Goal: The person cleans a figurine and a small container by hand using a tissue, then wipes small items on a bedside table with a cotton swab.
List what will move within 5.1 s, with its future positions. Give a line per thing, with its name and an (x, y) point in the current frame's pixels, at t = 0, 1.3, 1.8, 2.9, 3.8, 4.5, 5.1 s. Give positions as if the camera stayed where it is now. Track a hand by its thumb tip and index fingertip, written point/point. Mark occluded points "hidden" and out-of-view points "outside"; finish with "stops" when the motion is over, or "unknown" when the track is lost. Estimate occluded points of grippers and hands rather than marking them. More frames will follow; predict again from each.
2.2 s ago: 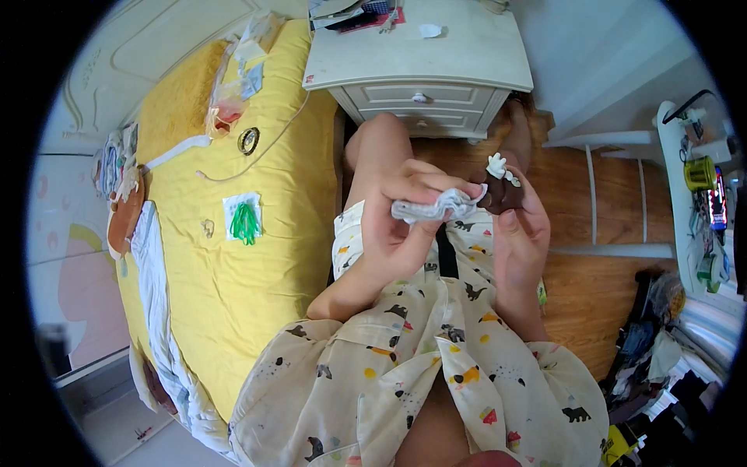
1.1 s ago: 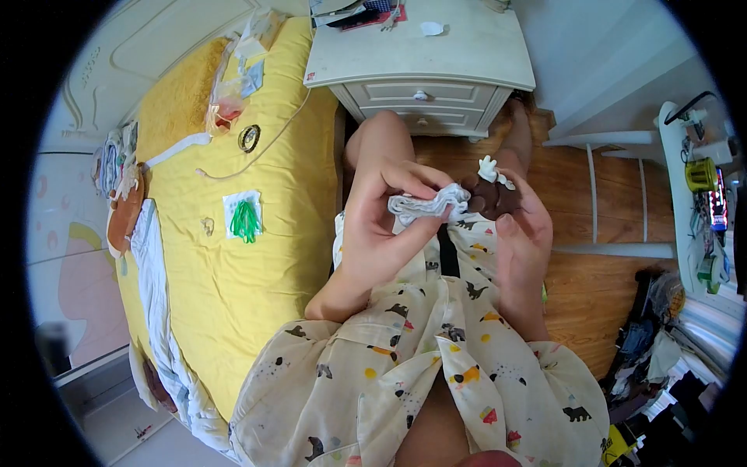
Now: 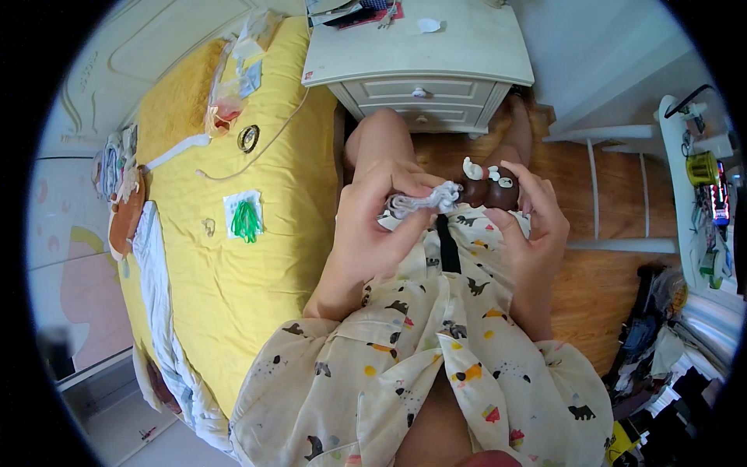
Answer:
brown bear figurine: (489, 188) (464, 217) (466, 217) (461, 223) (469, 218) (480, 215) (486, 200)
crumpled white tissue: (425, 201) (429, 227) (430, 244) (423, 236) (430, 247) (402, 223) (449, 199)
left hand: (423, 203)/(421, 192) (413, 249)/(405, 243) (414, 255)/(407, 250) (416, 270)/(408, 278) (419, 262)/(409, 256) (413, 228)/(395, 218) (450, 241)/(455, 236)
right hand: (484, 212)/(507, 169) (467, 236)/(470, 193) (474, 233)/(477, 196) (470, 214)/(456, 213) (467, 245)/(478, 191) (480, 241)/(490, 186) (477, 226)/(493, 179)

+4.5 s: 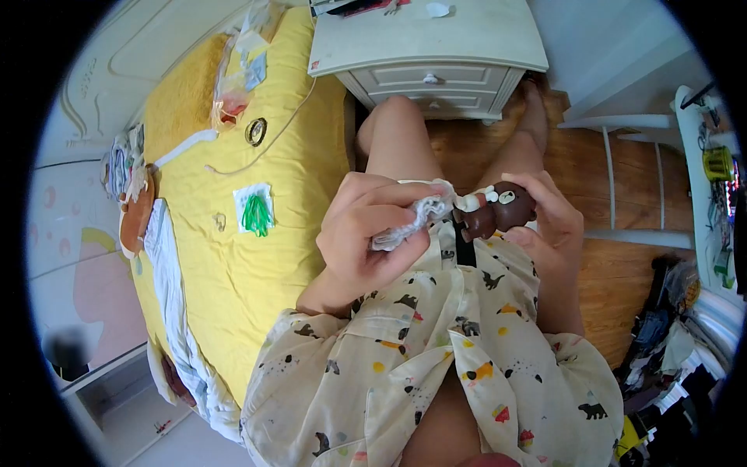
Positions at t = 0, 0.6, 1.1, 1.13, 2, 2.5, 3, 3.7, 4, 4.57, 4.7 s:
brown bear figurine: (498, 210) (504, 194) (505, 187) (511, 181) (516, 153) (687, 185) hidden (718, 121) (717, 124) (714, 121) hidden
crumpled white tissue: (417, 221) (466, 193) (437, 216) (441, 217) (480, 170) (472, 179) (458, 177) (456, 174) (452, 174) (444, 171) (443, 171)
left hand: (429, 225)/(409, 216) (467, 238)/(472, 233) (444, 216)/(436, 208) (445, 217)/(439, 209) (477, 191)/(476, 172) (470, 190)/(474, 177) (453, 188)/(458, 176) (452, 183)/(456, 172) (447, 185)/(450, 173) (441, 180)/(441, 169) (439, 179)/(439, 168)
right hand: (499, 237)/(509, 179) (495, 221)/(511, 171) (508, 212)/(512, 161) (523, 202)/(513, 159) (537, 159)/(498, 156) (693, 210)/(689, 183) unknown

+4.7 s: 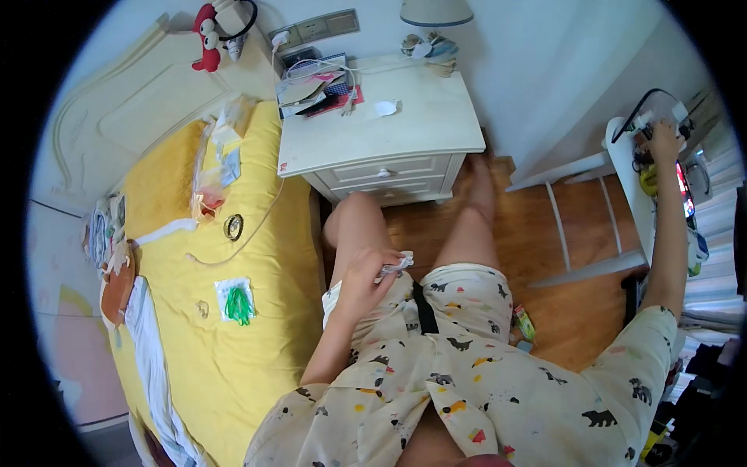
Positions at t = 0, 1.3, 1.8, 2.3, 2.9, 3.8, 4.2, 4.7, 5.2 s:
crumpled white tissue: (397, 265) (378, 213) (378, 211) (381, 212) (359, 217) (389, 237) (399, 247) (405, 253) (391, 243)
small glass jar with braided cord: hidden hidden (414, 41) (397, 42) (387, 105) (446, 234) (461, 238) (461, 244) (436, 246)
left hand: (395, 272)/(393, 263) (378, 220)/(374, 208) (378, 220)/(376, 206) (381, 219)/(378, 207) (359, 216)/(354, 212) (393, 239)/(384, 229) (404, 249)/(397, 240) (409, 258)/(403, 246) (391, 249)/(386, 239)
right hand: (648, 144)/(655, 126) (399, 43)/(409, 30) (414, 40)/(431, 35) (385, 44)/(417, 36) (387, 110)/(408, 86) (451, 263)/(467, 193) (478, 255)/(465, 202) (478, 269)/(469, 205) (434, 271)/(456, 215)

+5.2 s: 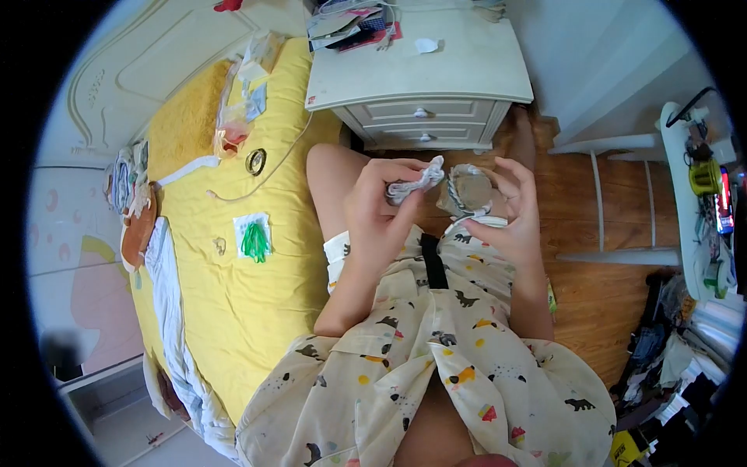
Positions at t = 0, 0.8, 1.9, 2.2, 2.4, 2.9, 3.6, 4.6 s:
crumpled white tissue: (418, 182) (445, 200) (429, 206) (445, 199) (447, 188) (435, 186) (416, 136) (435, 201)
left hand: (418, 190)/(413, 177) (436, 217)/(447, 198) (420, 211)/(426, 197) (432, 211)/(443, 194) (449, 228)/(461, 215) (432, 223)/(442, 212) (423, 139)/(425, 123) (450, 204)/(455, 174)
right hand: (464, 222)/(497, 161) (448, 224)/(472, 174) (452, 216)/(487, 180) (446, 226)/(472, 187) (449, 225)/(478, 185) (454, 217)/(490, 182) (469, 212)/(503, 176) (466, 215)/(485, 180)

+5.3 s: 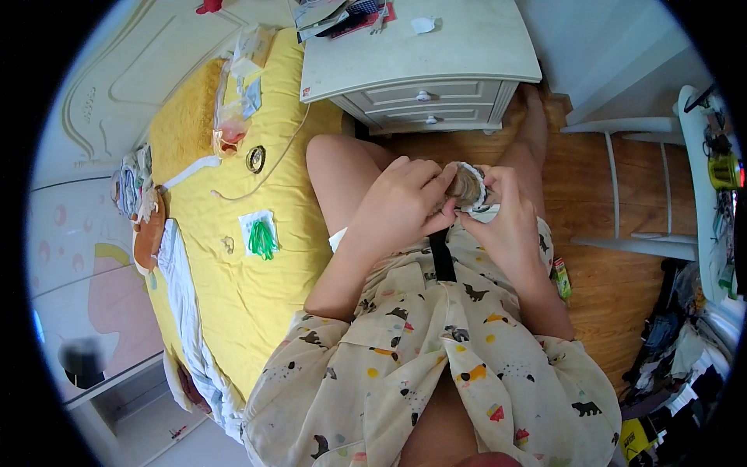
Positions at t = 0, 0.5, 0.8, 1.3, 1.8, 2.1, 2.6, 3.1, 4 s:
crumpled white tissue: (441, 204) (423, 191) (418, 189) (377, 69) (387, 55) (380, 54) (375, 56) stops
small glass jar with braided cord: (466, 188) (461, 186) (459, 185) (472, 172) (524, 109) (479, 92) (478, 81) (462, 124) (464, 127)
round cork lid: (459, 186) (448, 183) (446, 184) (388, 56) (395, 38) stops
left hand: (452, 204)/(454, 172) (449, 198)/(451, 165) (442, 201)/(453, 170) (395, 63)/(384, 54) (404, 43)/(390, 37) (402, 42)/(372, 33) (403, 35)/(393, 18) (432, 141)/(449, 123) (447, 140)/(446, 126)
right hand: (465, 214)/(487, 180) (461, 213)/(485, 178) (459, 209)/(483, 174) (464, 199)/(503, 162) (502, 132)/(562, 111) (469, 114)/(517, 87) (465, 107)/(517, 77) (458, 147)/(488, 106) (462, 149)/(480, 111)

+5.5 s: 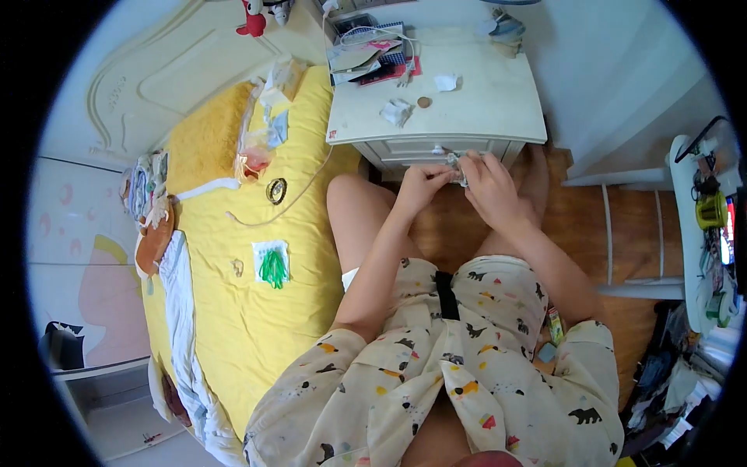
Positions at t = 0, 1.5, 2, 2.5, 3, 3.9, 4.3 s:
small glass jar with braided cord: (461, 169) (480, 114) (486, 101) stops
small white swab-like stick: (454, 170) (421, 134) (470, 76) (491, 81) (478, 86) (493, 78) (469, 75)
left hand: (451, 174)/(456, 172) (409, 142)/(412, 146) (459, 77)/(458, 80) (480, 82)/(479, 83) (470, 85)/(459, 84) (473, 76)/(473, 78) (459, 66)/(461, 64)
right hand: (470, 182)/(464, 160) (471, 124)/(500, 107) (476, 112)/(504, 97) (488, 97)/(497, 87) (492, 95)/(492, 91) stops

